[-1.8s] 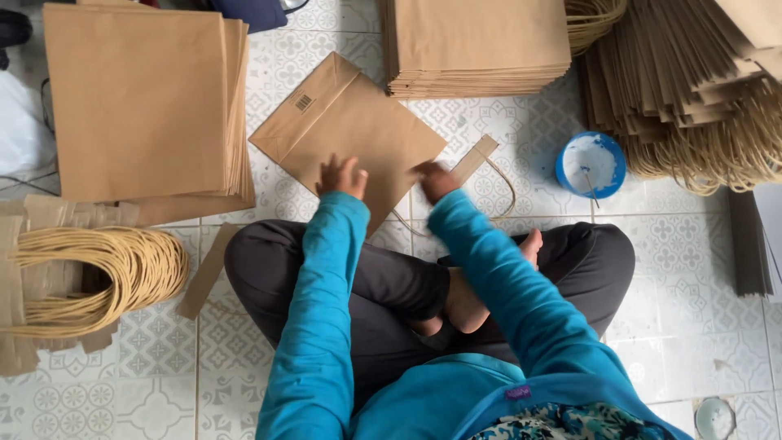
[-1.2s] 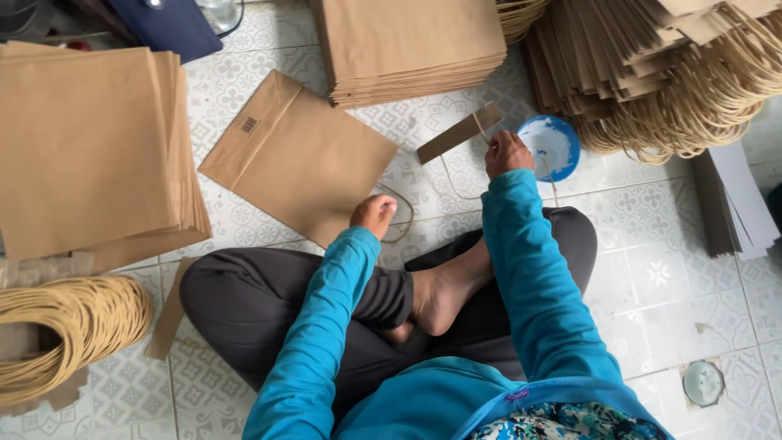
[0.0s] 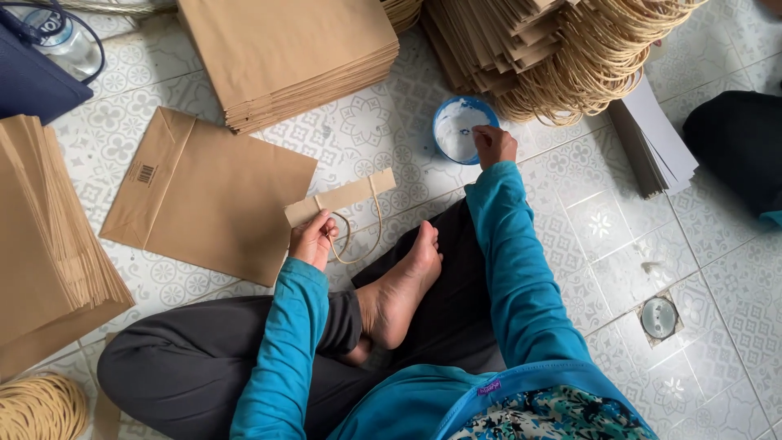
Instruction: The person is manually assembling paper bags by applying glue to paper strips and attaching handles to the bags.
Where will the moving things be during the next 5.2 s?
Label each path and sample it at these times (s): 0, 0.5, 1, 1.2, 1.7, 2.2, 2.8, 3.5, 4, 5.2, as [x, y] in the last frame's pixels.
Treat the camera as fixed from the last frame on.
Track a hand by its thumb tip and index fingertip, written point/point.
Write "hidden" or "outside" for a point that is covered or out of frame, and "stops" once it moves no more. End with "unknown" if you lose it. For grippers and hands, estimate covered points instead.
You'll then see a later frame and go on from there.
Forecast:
twine handle on paper strip: [342, 198] [329, 189] [326, 191] [330, 189] [330, 191] [330, 189] [324, 190] [327, 186] [326, 188] [332, 186]
thin glue brush with blue tip: [473, 133] [373, 175] [373, 172] [338, 200] [372, 170] [332, 199] [380, 171] [326, 208] [387, 173] [455, 133]
left hand: [330, 211]/[325, 213] [328, 206]/[330, 194] [327, 208]/[330, 195] [328, 208]/[334, 199] [328, 209]/[332, 194] [326, 207]/[335, 199] [323, 208]/[329, 195] [321, 208]/[328, 200] stops
right hand: [476, 133]/[473, 128] [400, 181]/[397, 179] [399, 177]/[390, 172] [363, 210]/[350, 206] [407, 175]/[396, 171] [358, 213]/[343, 210] [413, 178]/[403, 172] [365, 213]/[353, 211] [424, 167]/[419, 165] [477, 137]/[468, 131]

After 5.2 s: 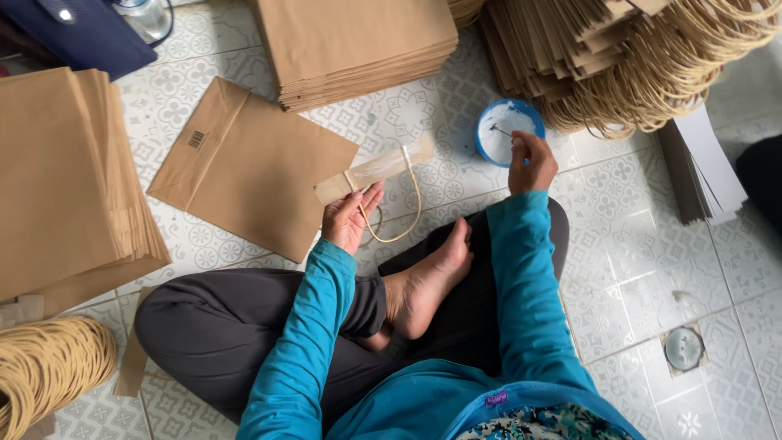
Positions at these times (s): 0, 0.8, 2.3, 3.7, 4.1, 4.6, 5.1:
thin glue brush with blue tip: [505, 133] [434, 153] [391, 174] [351, 198] [343, 202] [394, 170] [387, 178]
left hand: [361, 195]/[368, 189] [372, 195]/[369, 192] [373, 195]/[370, 170] [371, 202]/[371, 178] [372, 198]/[373, 174] [371, 200]/[370, 174] [370, 203]/[372, 181]
right hand: [523, 140]/[515, 133] [466, 160]/[458, 156] [415, 184]/[402, 179] [369, 219]/[354, 217] [374, 211]/[361, 210] [421, 180]/[410, 174] [420, 178]/[414, 174]

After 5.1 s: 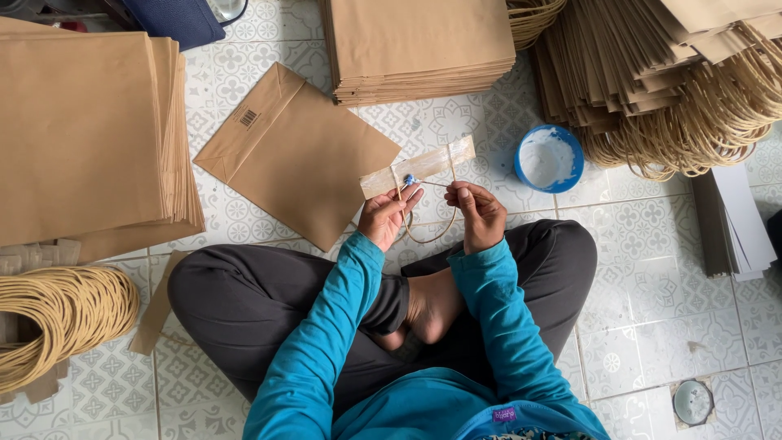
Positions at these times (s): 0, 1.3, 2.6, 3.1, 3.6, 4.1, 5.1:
twine handle on paper strip: [418, 169] [416, 169] [475, 173] [522, 151] [472, 162] [370, 203] [369, 193]
thin glue brush with blue tip: [429, 183] [469, 161] [534, 168] stops
left hand: [405, 205]/[410, 185] [410, 201]/[414, 176] [396, 215]/[393, 184] [365, 225]/[372, 209] [343, 206]/[346, 196] [338, 204]/[336, 200] [352, 215]/[347, 202]
right hand: [461, 188]/[456, 183] [500, 183]/[494, 170] [429, 199]/[431, 191] [492, 168]/[491, 162] [495, 172]/[495, 165] [399, 189]/[394, 185] [392, 179]/[385, 177]

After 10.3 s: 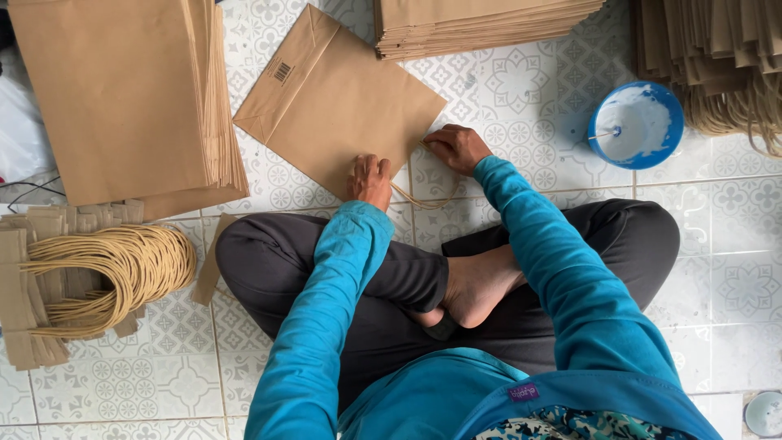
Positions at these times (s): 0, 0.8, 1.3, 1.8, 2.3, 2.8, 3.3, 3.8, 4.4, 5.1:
right hand: [431, 144]/[423, 140] [414, 155]/[414, 147] [390, 188]/[382, 171] [392, 189]/[383, 173] [400, 188]/[386, 176] [394, 184]/[394, 187] [396, 185]/[391, 187] [397, 188]/[392, 189] [435, 170]/[434, 153] [403, 233]/[391, 197]

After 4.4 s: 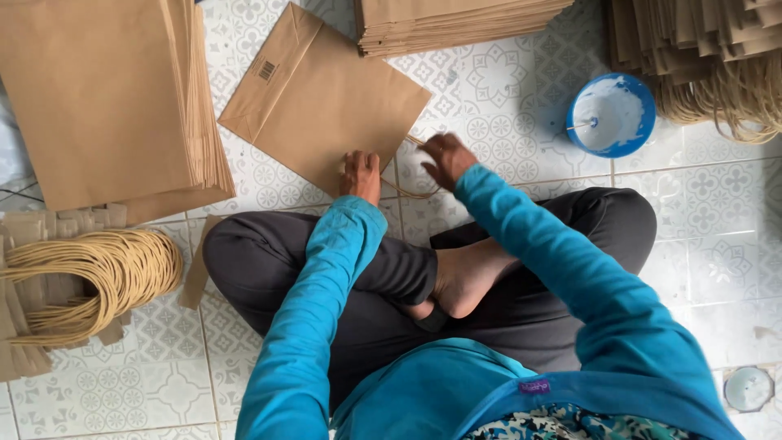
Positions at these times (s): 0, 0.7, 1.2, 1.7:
right hand: [422, 165]/[420, 148] [394, 228]/[380, 193] [414, 235]/[394, 207] [366, 158]/[360, 127]

